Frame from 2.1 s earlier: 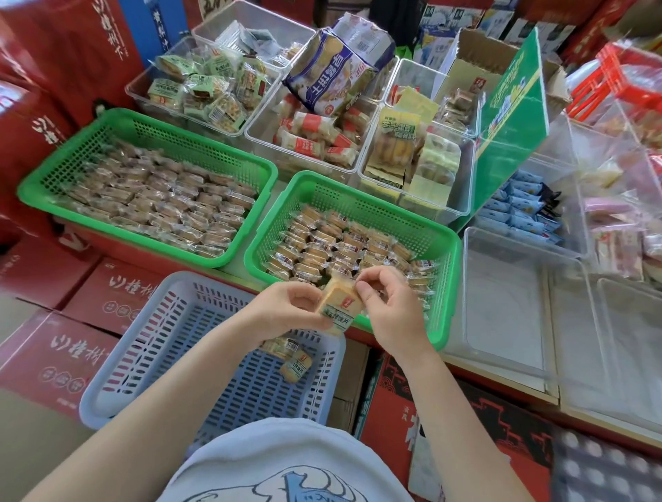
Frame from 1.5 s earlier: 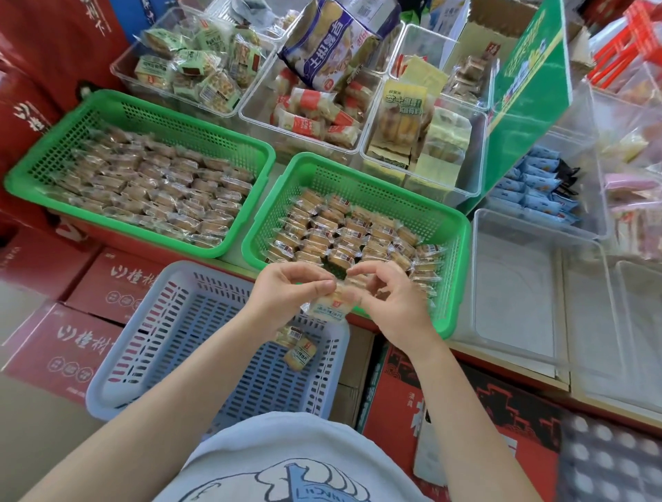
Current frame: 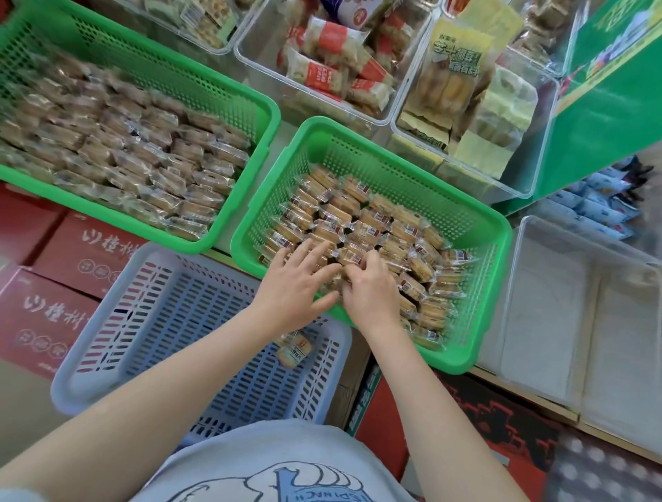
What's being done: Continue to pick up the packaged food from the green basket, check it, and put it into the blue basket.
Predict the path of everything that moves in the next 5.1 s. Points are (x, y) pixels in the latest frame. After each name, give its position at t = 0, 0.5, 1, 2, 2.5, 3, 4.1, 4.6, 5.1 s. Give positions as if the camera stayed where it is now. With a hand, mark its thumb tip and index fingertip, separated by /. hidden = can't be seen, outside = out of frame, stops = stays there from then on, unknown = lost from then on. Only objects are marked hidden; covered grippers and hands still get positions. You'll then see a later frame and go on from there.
clear-wrapped toast snack packet: (353, 256) (350, 257) (368, 260) (343, 369) (342, 356) (347, 338) (345, 300) (375, 252) (355, 261)
left hand: (342, 288)/(341, 259) (344, 289)/(337, 266) (328, 267)/(328, 253) (341, 377)/(335, 331) (328, 408)/(338, 349) (332, 382)/(344, 327) (350, 267)/(353, 267) (330, 253)/(334, 246) (331, 275)/(325, 252)
right hand: (349, 281)/(352, 280) (364, 261)/(356, 254) (397, 254)/(392, 260) (373, 351)/(366, 348) (388, 355)/(378, 363) (407, 334)/(386, 345) (361, 258)/(366, 266) (382, 261)/(394, 252) (362, 272)/(359, 252)

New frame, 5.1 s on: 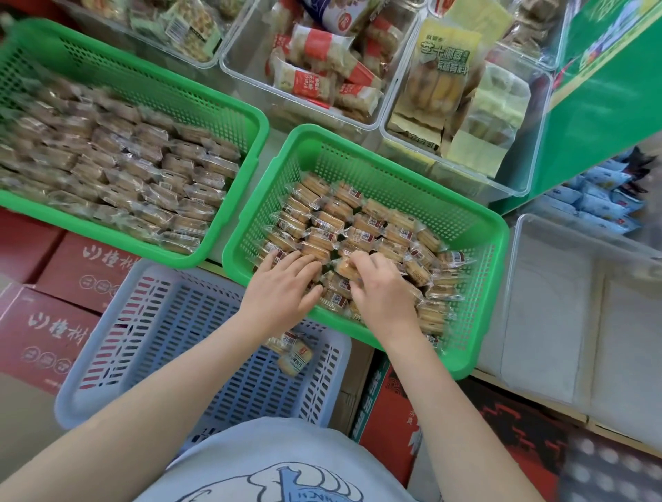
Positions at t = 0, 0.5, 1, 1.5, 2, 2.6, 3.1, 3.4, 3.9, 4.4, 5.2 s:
clear-wrapped toast snack packet: (354, 254) (354, 254) (353, 252) (361, 291) (340, 379) (345, 390) (376, 422) (353, 445) (348, 389) (368, 281) (351, 253)
left hand: (324, 284)/(319, 260) (348, 287)/(347, 259) (348, 289)/(345, 261) (320, 245)/(338, 246) (338, 359)/(342, 350) (332, 422)/(337, 365) (372, 471)/(370, 394) (374, 412)/(377, 402) (356, 366)/(348, 354) (339, 293)/(333, 264) (342, 273)/(328, 233)
right hand: (356, 280)/(351, 259) (365, 263)/(367, 252) (367, 255)/(367, 253) (407, 268)/(397, 271) (362, 348)/(364, 356) (385, 405)/(382, 368) (421, 386)/(412, 397) (386, 396)/(379, 403) (376, 362)/(379, 374) (372, 291)/(381, 279) (361, 264)/(358, 248)

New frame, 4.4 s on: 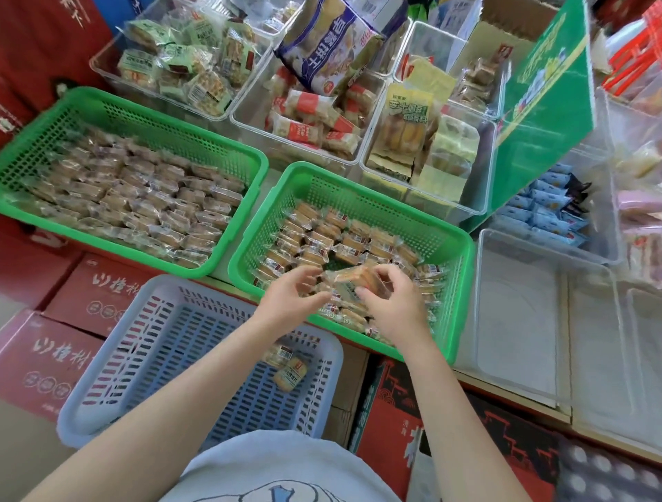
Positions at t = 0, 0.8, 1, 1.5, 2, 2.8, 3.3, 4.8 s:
clear-wrapped toast snack packet: (354, 278) (340, 263) stops
clear-wrapped toast snack packet: (346, 254) (346, 254) (346, 254) (347, 254) (349, 237) (332, 359) (326, 365) (328, 332)
left hand: (330, 291)/(324, 269) (332, 280)/(319, 248) (331, 278)/(322, 244) (339, 282)/(339, 258) (335, 273)/(330, 253) (348, 369)/(343, 325) (300, 333)/(314, 343) (332, 290)/(334, 297)
right hand: (357, 285)/(364, 275) (349, 274)/(346, 260) (347, 272)/(348, 268) (354, 256)/(362, 257) (362, 240)/(361, 246) (352, 324)/(357, 332) (341, 355)/(348, 348) (338, 301)/(346, 298)

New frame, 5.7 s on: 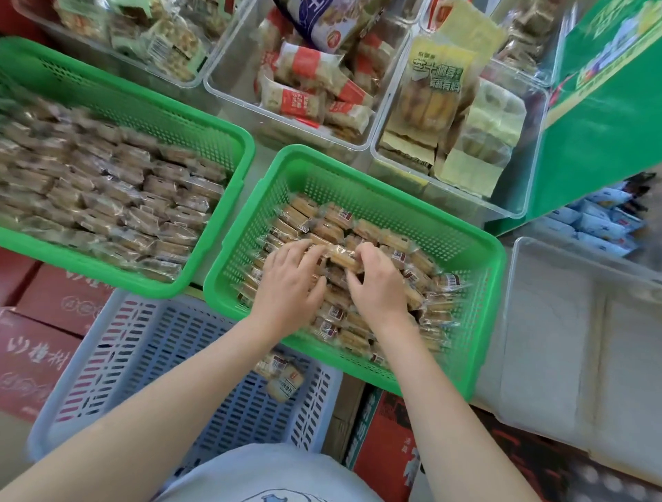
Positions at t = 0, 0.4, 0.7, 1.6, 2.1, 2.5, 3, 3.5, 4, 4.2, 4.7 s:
clear-wrapped toast snack packet: (359, 247) (359, 247) (360, 247) (368, 238) (360, 325) (341, 348) (347, 417) (347, 460) (337, 451) (337, 409) (371, 250)
left hand: (324, 275)/(324, 246) (354, 287)/(358, 258) (352, 287)/(355, 258) (356, 286)/(357, 262) (364, 293)/(363, 298) (312, 326)/(321, 333) (336, 443)/(335, 388) (356, 493)/(351, 421) (331, 407)/(337, 408) (335, 362)/(344, 370) (327, 289)/(327, 255)
right hand: (350, 270)/(355, 264) (372, 249)/(375, 241) (379, 249)/(377, 241) (393, 238)/(391, 239) (392, 288)/(392, 285) (364, 378)/(362, 364) (393, 430)/(384, 394) (382, 424)/(370, 437) (374, 418)/(363, 398) (332, 409)/(349, 358) (377, 264)/(386, 251)

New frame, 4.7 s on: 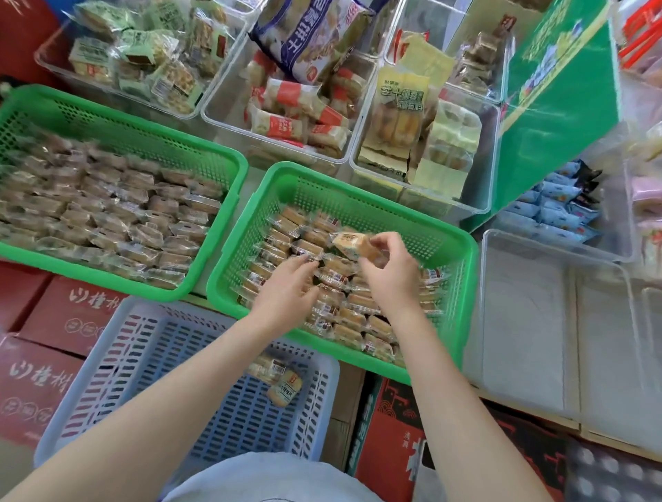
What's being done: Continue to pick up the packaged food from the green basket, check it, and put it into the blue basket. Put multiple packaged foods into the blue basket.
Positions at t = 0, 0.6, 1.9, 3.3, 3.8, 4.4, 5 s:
clear-wrapped toast snack packet: (351, 235) (351, 235) (356, 218) (315, 372) (279, 392) (286, 384) (286, 384)
left hand: (319, 284)/(316, 255) (322, 271)/(319, 240) (347, 254)/(329, 224) (301, 396)/(304, 364) (215, 384)/(225, 380) (259, 351)/(265, 336) (254, 330)/(251, 315)
right hand: (360, 256)/(367, 245) (357, 260)/(355, 245) (378, 219)/(376, 226) (317, 402)/(343, 356) (271, 391)/(276, 393) (326, 361)/(317, 361) (297, 311)/(297, 310)

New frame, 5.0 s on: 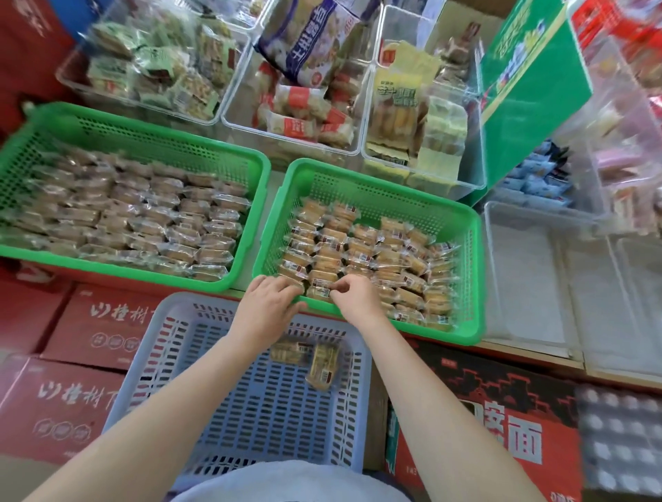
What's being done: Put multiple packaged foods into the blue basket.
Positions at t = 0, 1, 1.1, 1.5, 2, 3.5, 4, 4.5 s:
clear-wrapped toast snack packet: (321, 292) (317, 311) (316, 337) (314, 410) (266, 464) (236, 449) (255, 421) (303, 353)
left hand: (299, 310)/(293, 298) (330, 329)/(323, 294) (331, 341)/(326, 317) (335, 401)/(335, 363) (275, 382)/(280, 394) (271, 397)/(280, 369) (271, 362)/(276, 364) (292, 313)/(296, 316)
right hand: (335, 289)/(333, 289) (347, 303)/(342, 310) (349, 313)/(347, 312) (344, 365)/(346, 372) (297, 388)/(309, 394) (281, 362)/(274, 374) (281, 370)/(295, 370) (307, 345)/(314, 312)

